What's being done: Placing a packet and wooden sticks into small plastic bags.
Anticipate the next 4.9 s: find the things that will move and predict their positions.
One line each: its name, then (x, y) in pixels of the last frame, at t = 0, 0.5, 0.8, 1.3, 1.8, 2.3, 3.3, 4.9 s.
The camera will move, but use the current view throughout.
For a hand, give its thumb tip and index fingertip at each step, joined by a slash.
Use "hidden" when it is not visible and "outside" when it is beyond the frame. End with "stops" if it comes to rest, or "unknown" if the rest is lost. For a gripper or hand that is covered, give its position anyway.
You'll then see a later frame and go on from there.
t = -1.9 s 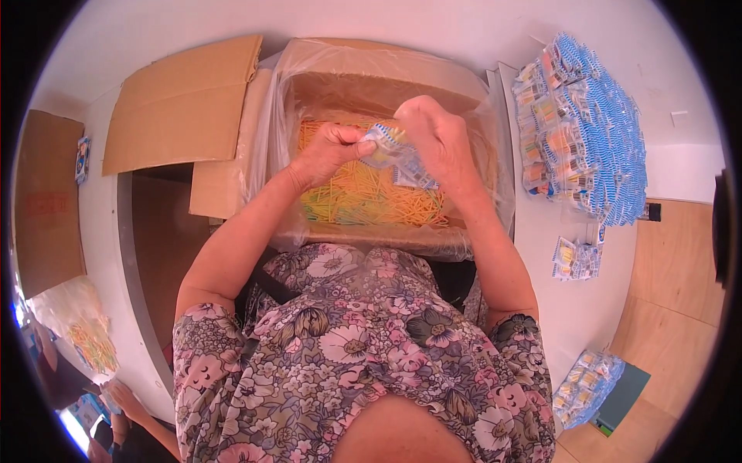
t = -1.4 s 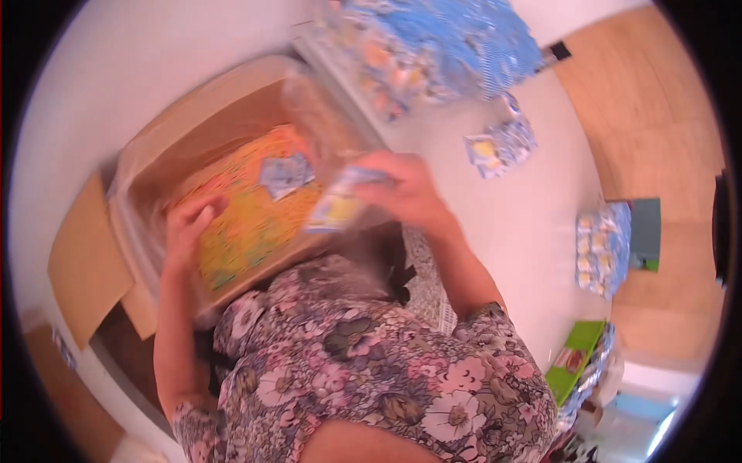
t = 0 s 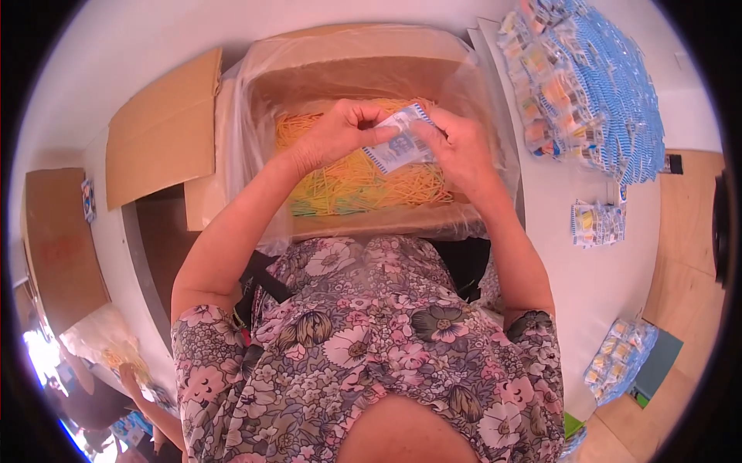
small blue-and-white plastic bag: (400, 138) (317, 77) (292, 67) (307, 66) (294, 74) (353, 147) (373, 184) (562, 204)
bunch of yellow wooden sticks: hidden hidden hidden hidden hidden (342, 100) (399, 133) (555, 203)
left hand: (394, 134)/(397, 137) (303, 95)/(304, 89) (280, 87)/(276, 78) (287, 85)/(285, 76) (280, 89)/(276, 80) (333, 138)/(337, 137) (361, 169)/(365, 167) (333, 153)/(337, 149)
right hand: (418, 134)/(424, 128) (339, 138)/(347, 141) (286, 185)/(290, 183) (265, 188)/(258, 188) (272, 188)/(272, 185) (334, 114)/(334, 118) (389, 118)/(396, 122) (567, 204)/(571, 190)

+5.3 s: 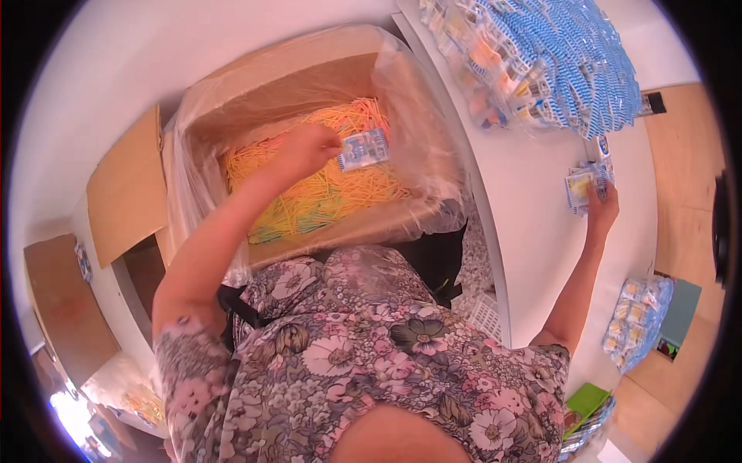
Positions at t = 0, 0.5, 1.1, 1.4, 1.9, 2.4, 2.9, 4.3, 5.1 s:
small blue-and-white plastic bag: (363, 149) (365, 147) (315, 137) (219, 110) (215, 106) (226, 119) (305, 184) (287, 149) (291, 157)
bunch of yellow wooden sticks: hidden hidden hidden hidden hidden (275, 160) (276, 145) (324, 171) (340, 162)
left hand: (337, 154)/(337, 145) (355, 147)/(353, 130) (310, 156)/(314, 146) (218, 125)/(221, 117) (211, 122)/(214, 110) (221, 132)/(225, 121) (292, 179)/(298, 172) (280, 152)/(294, 144) (284, 159)/(291, 152)
right hand: (591, 186)/(600, 181) (573, 195)/(581, 182) (332, 132)/(335, 119) (277, 200)/(279, 198) (267, 212)/(267, 214) (269, 147)/(273, 150) (270, 138)/(274, 139) (302, 162)/(306, 158) (312, 147)/(326, 155)

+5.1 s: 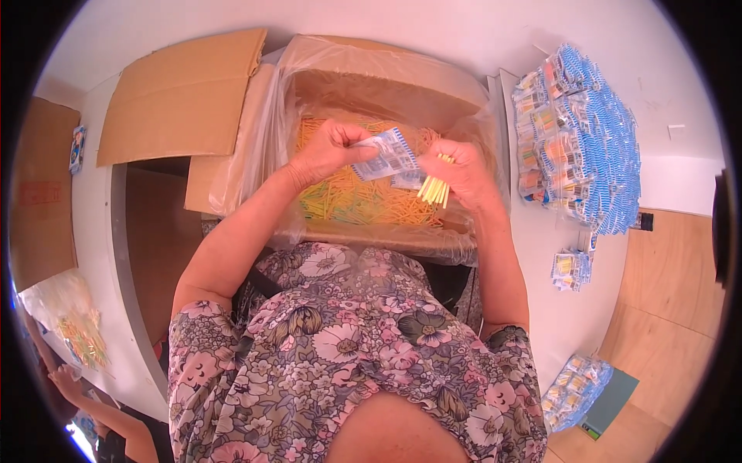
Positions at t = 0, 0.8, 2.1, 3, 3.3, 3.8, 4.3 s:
small blue-and-white plastic bag: (383, 155) (398, 164) (480, 231) (564, 266) stops
small blue-and-white plastic bag: (408, 178) (408, 178) (408, 178) (412, 172) (416, 168) (441, 164) (324, 83)
bunch of yellow wooden sticks: (437, 183) (440, 188) (476, 236) (563, 268) hidden hidden hidden
left hand: (375, 154)/(382, 151) (378, 167)/(382, 160) (356, 160)/(364, 153) (404, 169)/(409, 155) (408, 166)/(410, 157) (427, 161)/(434, 150) (320, 88)/(325, 85)
right hand: (420, 160)/(427, 171) (426, 155)/(427, 169) (494, 231)/(499, 218) (561, 281)/(570, 275) (534, 266)/(539, 263) (475, 182)/(481, 172) (348, 153)/(347, 150)

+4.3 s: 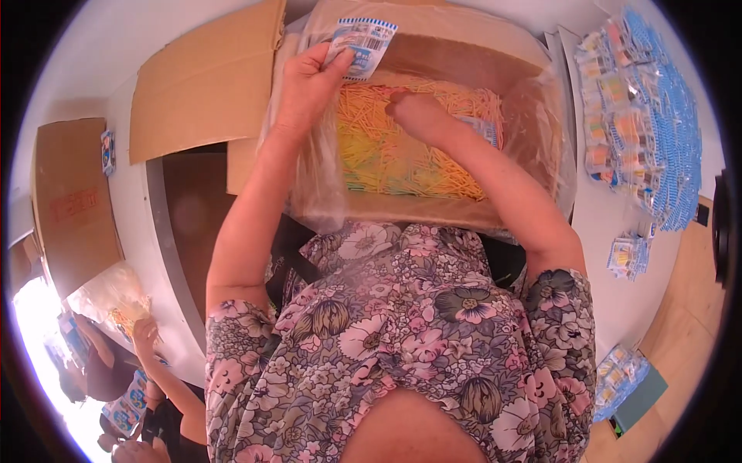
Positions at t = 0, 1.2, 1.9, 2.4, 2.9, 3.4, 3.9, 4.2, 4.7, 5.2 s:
small blue-and-white plastic bag: (361, 47) (359, 31) (355, 32) (354, 30) (353, 32) (358, 32) (362, 36) (369, 41) (485, 156) (492, 171)
bunch of yellow wooden sticks: hidden hidden (416, 78) (430, 84) (416, 106) (426, 74) (414, 91) (451, 84) (498, 106) (496, 123)
left hand: (357, 53)/(363, 49) (357, 43)/(362, 38) (355, 46)/(361, 38) (354, 44)/(361, 39) (350, 47)/(358, 39) (353, 46)/(361, 38) (356, 50)/(363, 41) (362, 53)/(371, 44) (462, 144)/(474, 140) (479, 164)/(486, 162)
right hand: (398, 118)/(397, 115) (406, 126)/(412, 127) (406, 79)/(402, 81) (424, 74)/(420, 82) (413, 84)/(408, 97) (416, 68)/(412, 82) (405, 69)/(402, 80) (445, 57)/(446, 79) (500, 86)/(482, 112) (480, 116)/(467, 94)

